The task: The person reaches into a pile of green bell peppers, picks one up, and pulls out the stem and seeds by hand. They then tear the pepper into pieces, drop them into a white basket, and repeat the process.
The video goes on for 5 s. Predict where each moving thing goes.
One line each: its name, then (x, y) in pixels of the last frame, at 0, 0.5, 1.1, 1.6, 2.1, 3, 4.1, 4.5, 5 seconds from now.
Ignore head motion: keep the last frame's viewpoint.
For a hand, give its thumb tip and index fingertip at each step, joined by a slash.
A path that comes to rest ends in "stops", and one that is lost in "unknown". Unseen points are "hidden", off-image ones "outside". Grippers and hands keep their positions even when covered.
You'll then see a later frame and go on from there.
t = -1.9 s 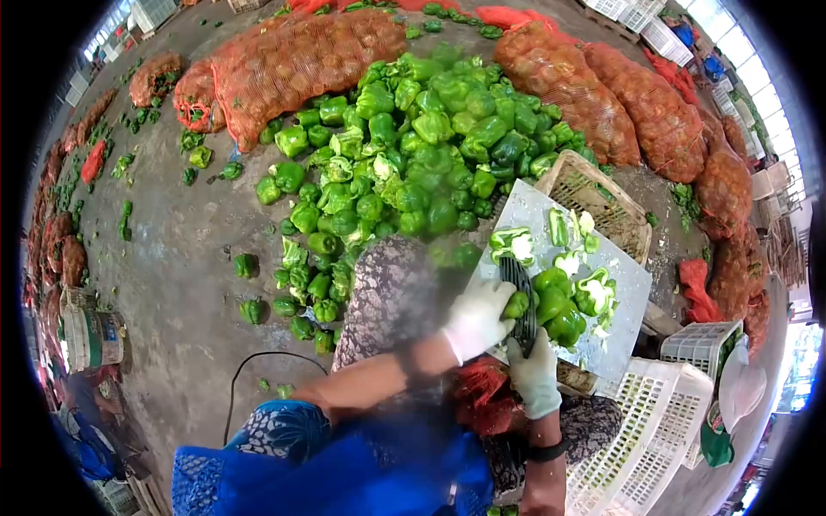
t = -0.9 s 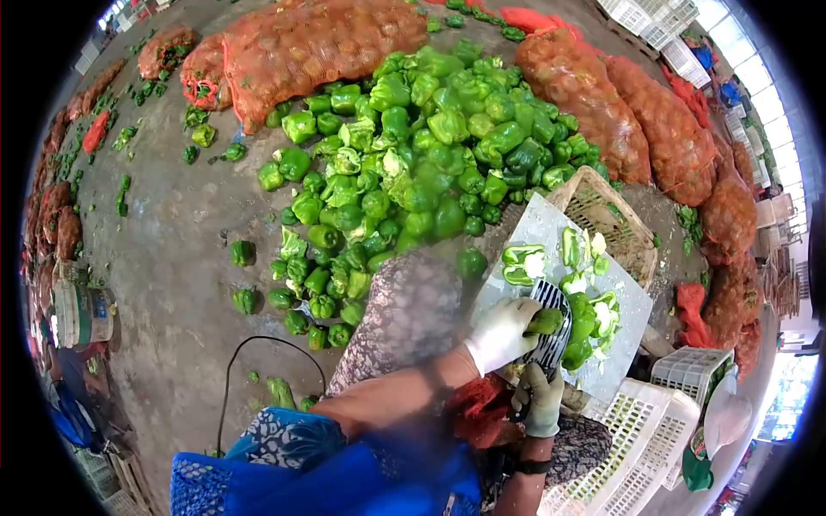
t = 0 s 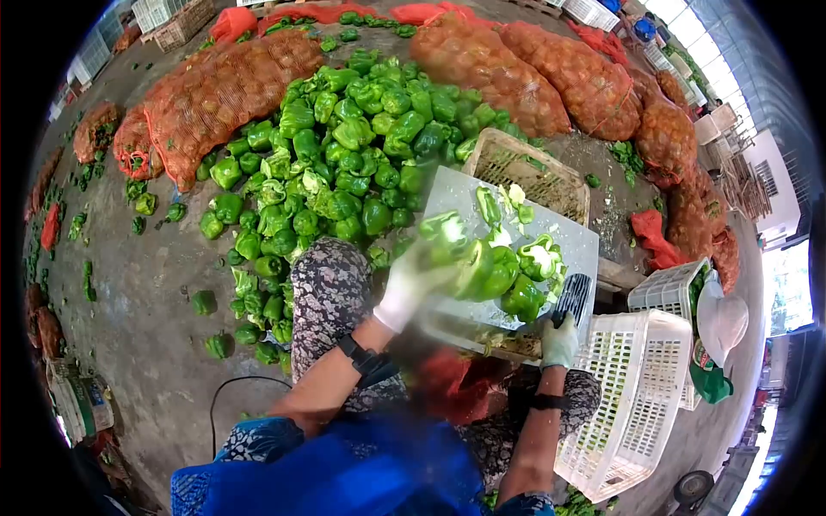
long green pepper half: (474, 270) (483, 295) (476, 302) hidden hidden (447, 299) stops
long green pepper half: (501, 271) (523, 303) (542, 336) (509, 311) (497, 335) (488, 304) (462, 277) (464, 281) (477, 305)
small green pepper piece: (440, 253) hidden hidden (483, 292) (482, 301) hidden (429, 255) (431, 254) (464, 283)
left hand: (454, 268)/(442, 242) (465, 302)/(470, 272) (470, 310)/(492, 290) (483, 312)/(500, 292) (493, 326)/(496, 300) (493, 320)/(496, 292) (448, 269)/(452, 266) (451, 270)/(453, 259) (470, 306)/(468, 276)
right hand: (554, 317)/(571, 315) (499, 311)/(516, 294) (550, 345)/(533, 320) (521, 320)/(516, 303) (507, 343)/(501, 319) (489, 322)/(509, 301) (469, 383)/(460, 347) (512, 296)/(538, 261) (491, 292)/(496, 286)

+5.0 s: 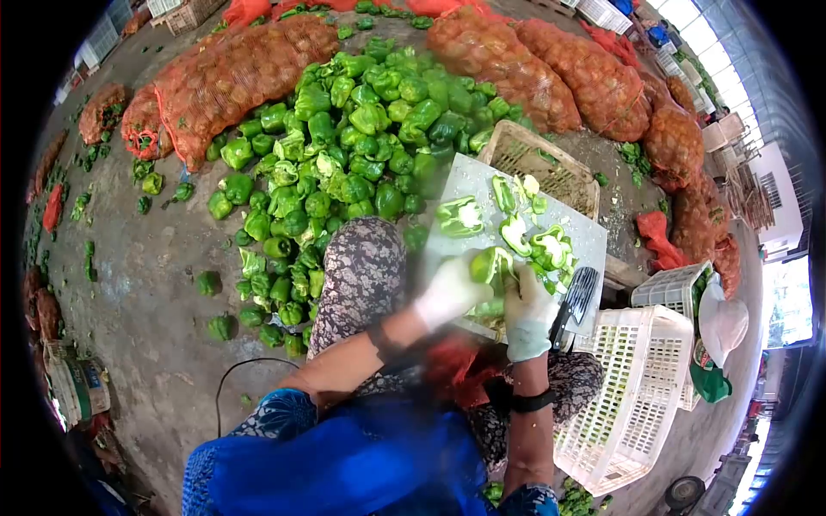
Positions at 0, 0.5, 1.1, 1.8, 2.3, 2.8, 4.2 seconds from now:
long green pepper half: (490, 290) (491, 289) (521, 291) (542, 295) (525, 306) (513, 323) (509, 301)
small green pepper piece: (483, 266) (476, 261) (463, 243) (487, 260) (507, 298) (497, 278) (473, 262)
left hand: (488, 288)/(486, 260) (484, 288)/(486, 268) (482, 274)/(491, 257) (512, 288)/(508, 272) (508, 309)/(508, 289) (506, 302)/(510, 292) (492, 277)/(493, 274)
right hand: (510, 275)/(515, 269) (534, 278)/(546, 256) (532, 302)/(548, 280) (538, 314)/(551, 289) (516, 320)/(543, 298) (524, 336)/(532, 303) (516, 321)/(530, 313)

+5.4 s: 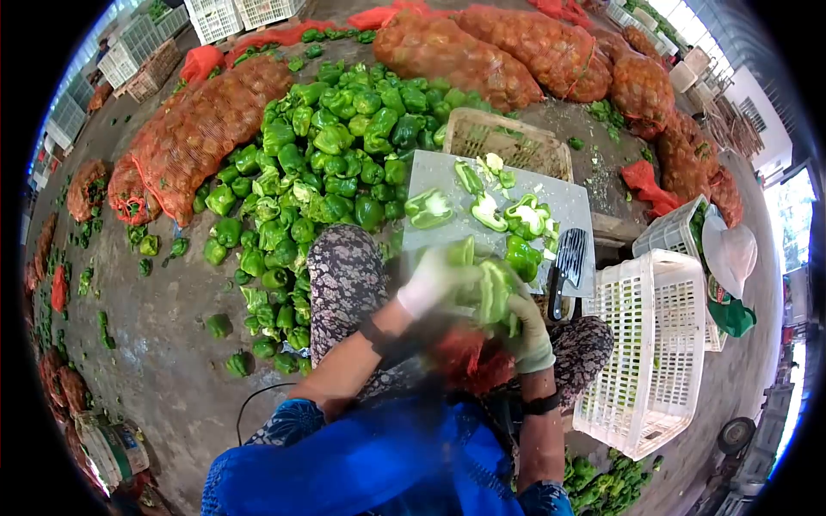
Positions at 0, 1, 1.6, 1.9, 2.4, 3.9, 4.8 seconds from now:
long green pepper half: (440, 259) (440, 259) (440, 259) (440, 259) (440, 259) (463, 292) (448, 281)
long green pepper half: (493, 293) (465, 276) (446, 261) (461, 275) (479, 289) (516, 308) (485, 226)
left hand: (476, 270)/(482, 253) (477, 265)/(495, 265) (446, 238)/(474, 243) (471, 267)/(488, 266) (482, 273)/(492, 277) (467, 294)/(480, 270) (462, 254)/(469, 230)
right hand: (517, 295)/(505, 268) (471, 289)/(474, 278) (517, 289)/(523, 275) (467, 286)/(468, 276) (485, 300)/(485, 289) (513, 322)/(493, 276) (460, 270)/(471, 227)

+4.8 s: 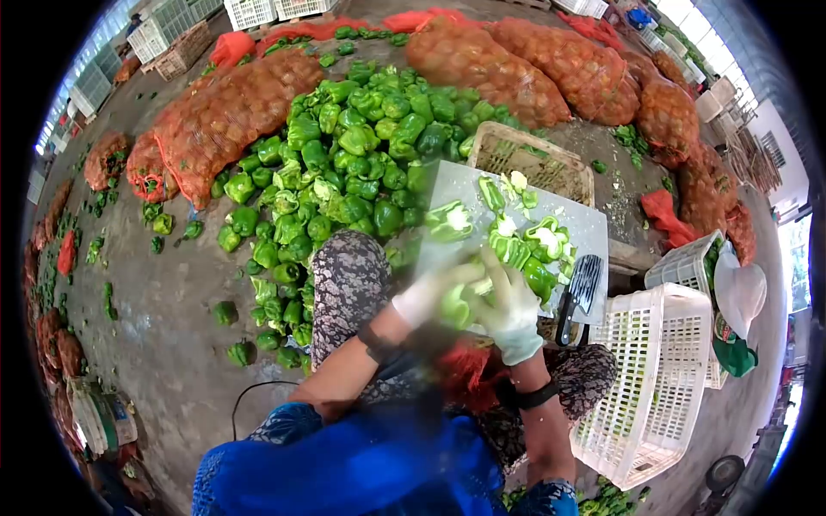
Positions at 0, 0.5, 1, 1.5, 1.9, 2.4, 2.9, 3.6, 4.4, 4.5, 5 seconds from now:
long green pepper half: (462, 299) (488, 289) (454, 251) (486, 280) (481, 282) (461, 268) (486, 281) (479, 339) (486, 342) (493, 341) (704, 385)
left hand: (479, 273)/(488, 249) (491, 313)/(496, 263) (447, 259)/(472, 236) (498, 293)/(506, 253) (484, 291)/(500, 251) (436, 250)/(483, 241) (470, 272)/(500, 262) (494, 340)/(498, 311) (488, 321)/(496, 292) (496, 326)/(505, 290) (499, 255)/(484, 243)
right hand: (475, 289)/(491, 248) (498, 282)/(502, 268) (536, 274)/(521, 258) (530, 267)/(541, 251) (497, 273)/(487, 284) (513, 317)/(520, 315) (476, 309)/(480, 303) (488, 345)/(488, 335) (518, 330)/(502, 329) (516, 324)/(506, 319) (688, 382)/(707, 376)

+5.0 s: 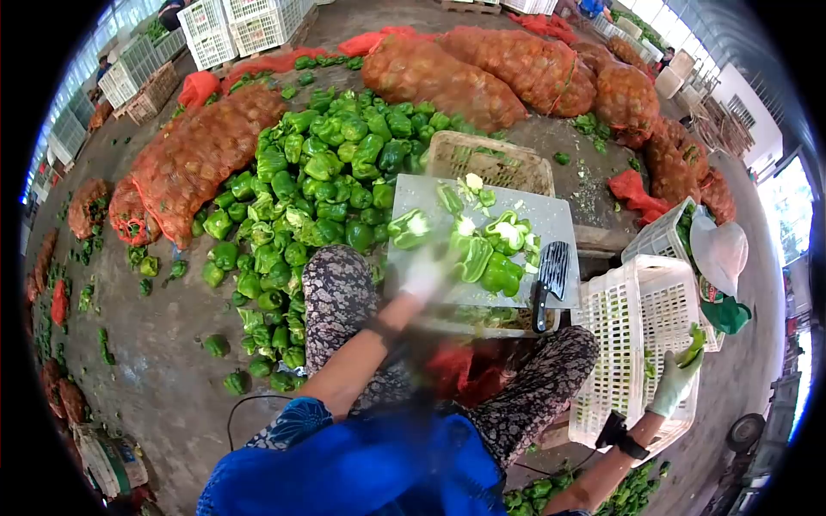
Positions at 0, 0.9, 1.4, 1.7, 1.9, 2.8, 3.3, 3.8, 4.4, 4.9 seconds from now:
long green pepper half: (470, 257) (481, 306) (514, 310) (491, 321) (490, 319) (694, 343) hidden hidden hidden hidden
green pepper half with white core: (409, 228) (409, 228) (409, 228) (409, 228) (409, 228) (409, 228) (421, 232) (459, 310) (438, 290) (452, 306)
left hand: (460, 252)/(446, 244) (478, 311)/(484, 292) (467, 288)/(464, 268) (479, 299)/(473, 290) (480, 292)/(477, 281) (445, 273)/(448, 262) (424, 239)/(413, 219) (453, 310)/(459, 289) (436, 291)/(431, 272) (443, 278)/(452, 281)
right hand: (676, 346)/(695, 337) (485, 325)/(483, 308) (515, 299)/(515, 289) (507, 312)/(490, 299) (502, 315)/(491, 303) (684, 337)/(694, 339) (599, 309)/(608, 296) (455, 322)/(457, 302) (487, 291)/(481, 280) (462, 296)/(454, 285)

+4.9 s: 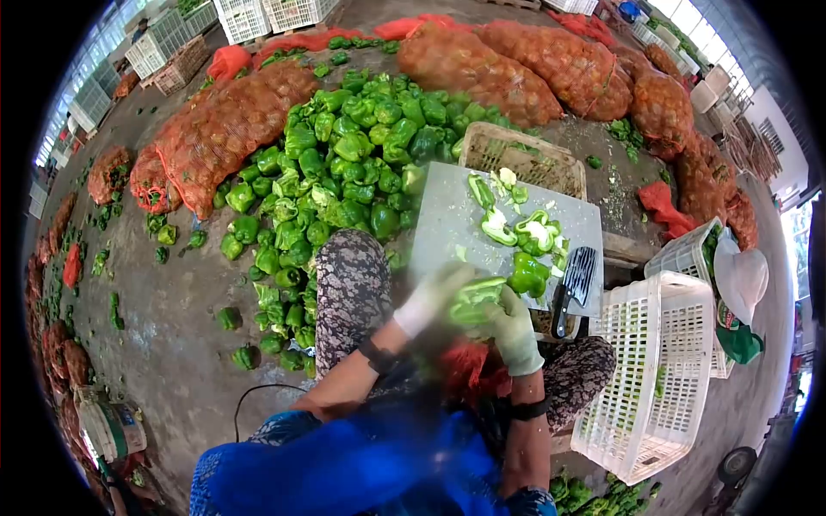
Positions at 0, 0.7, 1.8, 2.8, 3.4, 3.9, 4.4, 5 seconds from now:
green pepper half with white core: (476, 302) (475, 317) (692, 365) hidden hidden hidden hidden hidden
wide green pepper half: (528, 275) (528, 275) (528, 275) (480, 305) (474, 306) (478, 306) (472, 287) (485, 305)
left hand: (471, 273)/(479, 276) (482, 310)/(487, 299) (464, 282)/(473, 276) (469, 271)/(494, 278) (477, 285)/(483, 288) (471, 289)/(490, 279) (465, 279)/(476, 262) (480, 287)/(489, 277)
right hand: (489, 294)/(480, 281) (490, 302)/(483, 292) (656, 335)/(682, 324) (500, 305)/(504, 289) (475, 314)/(483, 288) (499, 294)/(495, 280) (540, 279)/(560, 265) (496, 299)/(496, 282)

